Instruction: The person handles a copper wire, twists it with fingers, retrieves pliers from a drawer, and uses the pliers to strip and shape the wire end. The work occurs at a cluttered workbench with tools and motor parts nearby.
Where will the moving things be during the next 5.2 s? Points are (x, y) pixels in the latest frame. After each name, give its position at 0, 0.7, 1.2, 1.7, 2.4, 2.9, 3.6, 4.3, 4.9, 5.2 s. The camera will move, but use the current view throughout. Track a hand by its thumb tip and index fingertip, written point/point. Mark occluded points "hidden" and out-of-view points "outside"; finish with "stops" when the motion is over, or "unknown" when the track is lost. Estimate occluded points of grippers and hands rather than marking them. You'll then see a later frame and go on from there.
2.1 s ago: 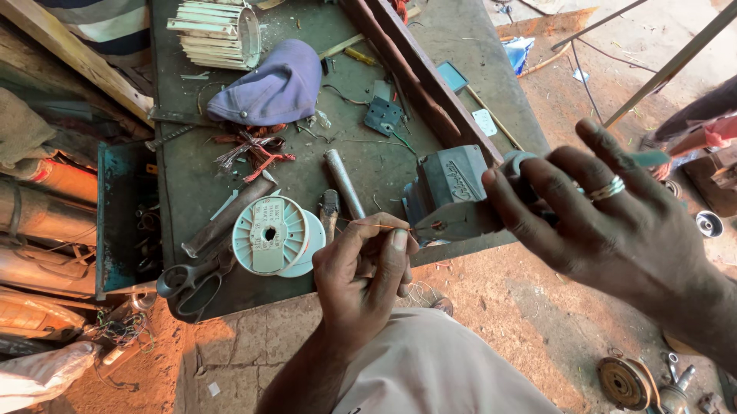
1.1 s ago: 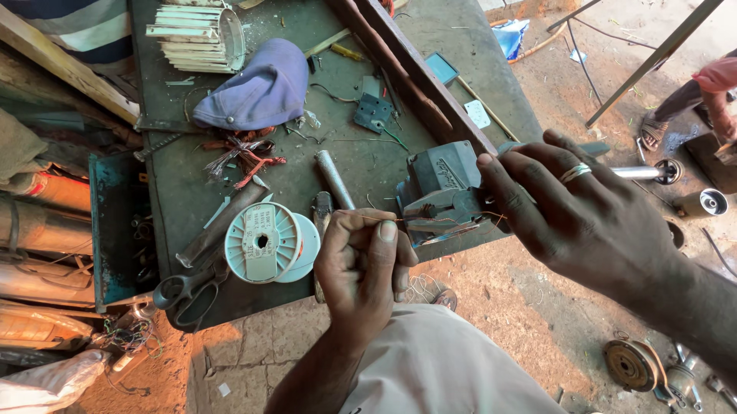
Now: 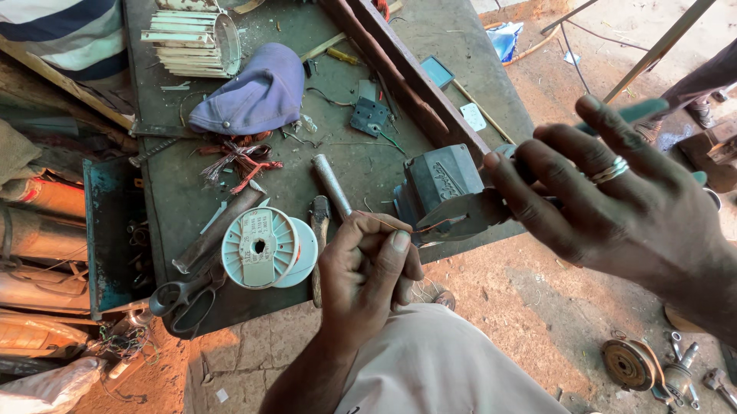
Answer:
green-handled pliers: (504, 202) (510, 187) (486, 212) (527, 221) (501, 220) (538, 211) (486, 211) (538, 276) (517, 218) (518, 249)
thin copper wire: (424, 231) (407, 233) (407, 229) (421, 236) (414, 246) (418, 240) (414, 227) (437, 275) (427, 242) (414, 264)
left hand: (399, 237)/(404, 234) (374, 234)/(378, 229) (390, 234)/(392, 233) (398, 254)/(404, 245) (396, 256)/(401, 249) (390, 250)/(392, 243) (378, 238)/(384, 232) (424, 273)/(427, 265) (401, 245)/(404, 245) (414, 267)/(413, 257)
right hand: (511, 194)/(487, 152) (540, 202)/(507, 156) (502, 218)/(480, 159) (547, 240)/(507, 191) (522, 224)/(489, 180) (556, 230)/(517, 193) (494, 205)/(479, 160) (562, 302)/(528, 287) (531, 196)/(506, 158) (535, 269)/(499, 235)

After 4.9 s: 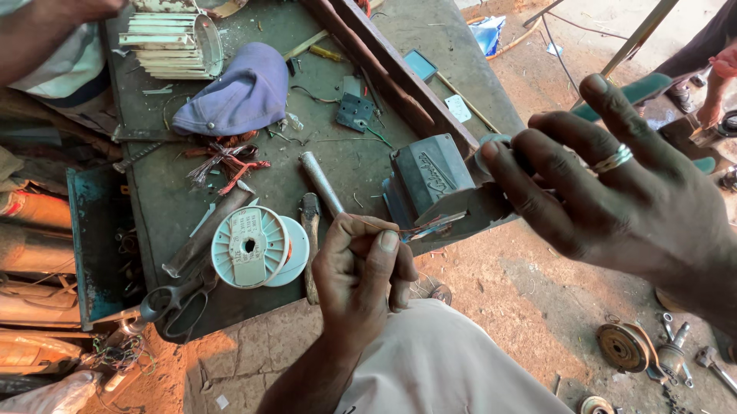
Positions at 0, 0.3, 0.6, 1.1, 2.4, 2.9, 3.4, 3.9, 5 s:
green-handled pliers: (501, 201) (506, 235) (532, 196) (644, 197) (492, 275) (425, 303) (388, 325) (454, 341) outside
thin copper wire: (415, 230) (402, 253) (402, 235) (409, 228) (332, 225) (337, 233) (338, 233) (401, 259) hidden
left hand: (389, 235)/(392, 234) (403, 255)/(401, 246) (384, 244)/(381, 226) (383, 237)/(384, 224) (294, 242)/(303, 235) (308, 263)/(321, 247) (305, 273)/(319, 251) (367, 276)/(378, 254) (474, 311)/(484, 298)
right hand: (514, 179)/(487, 142) (523, 253)/(487, 221) (535, 236)/(515, 232) (592, 257)/(581, 206) (488, 286)/(461, 273) (390, 330)/(388, 312) (360, 339)/(350, 329) (420, 355)/(406, 338) outside/(560, 403)

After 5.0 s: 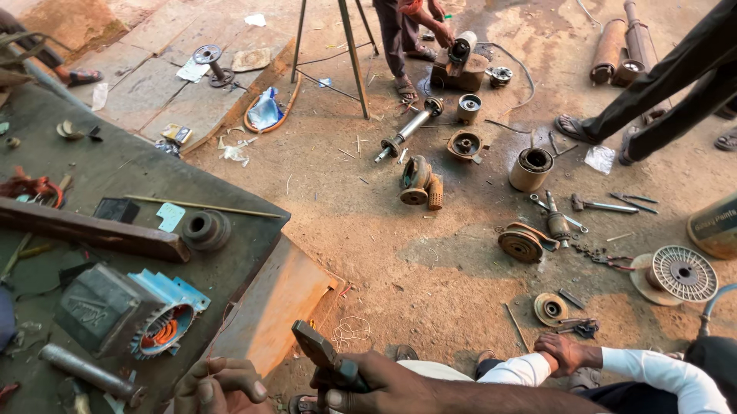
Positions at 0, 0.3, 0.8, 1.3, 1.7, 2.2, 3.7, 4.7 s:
green-handled pliers: (336, 366) (343, 375) (273, 412) outside outside (111, 397) (4, 362) (4, 362)
thin copper wire: hidden hidden outside outside outside (28, 390) hidden hidden
left hand: (208, 377)/(224, 355) (205, 407)/(214, 386) outside outside outside outside outside outside
right hand: (329, 398)/(317, 389) (333, 409)/(324, 406) outside outside outside outside outside outside

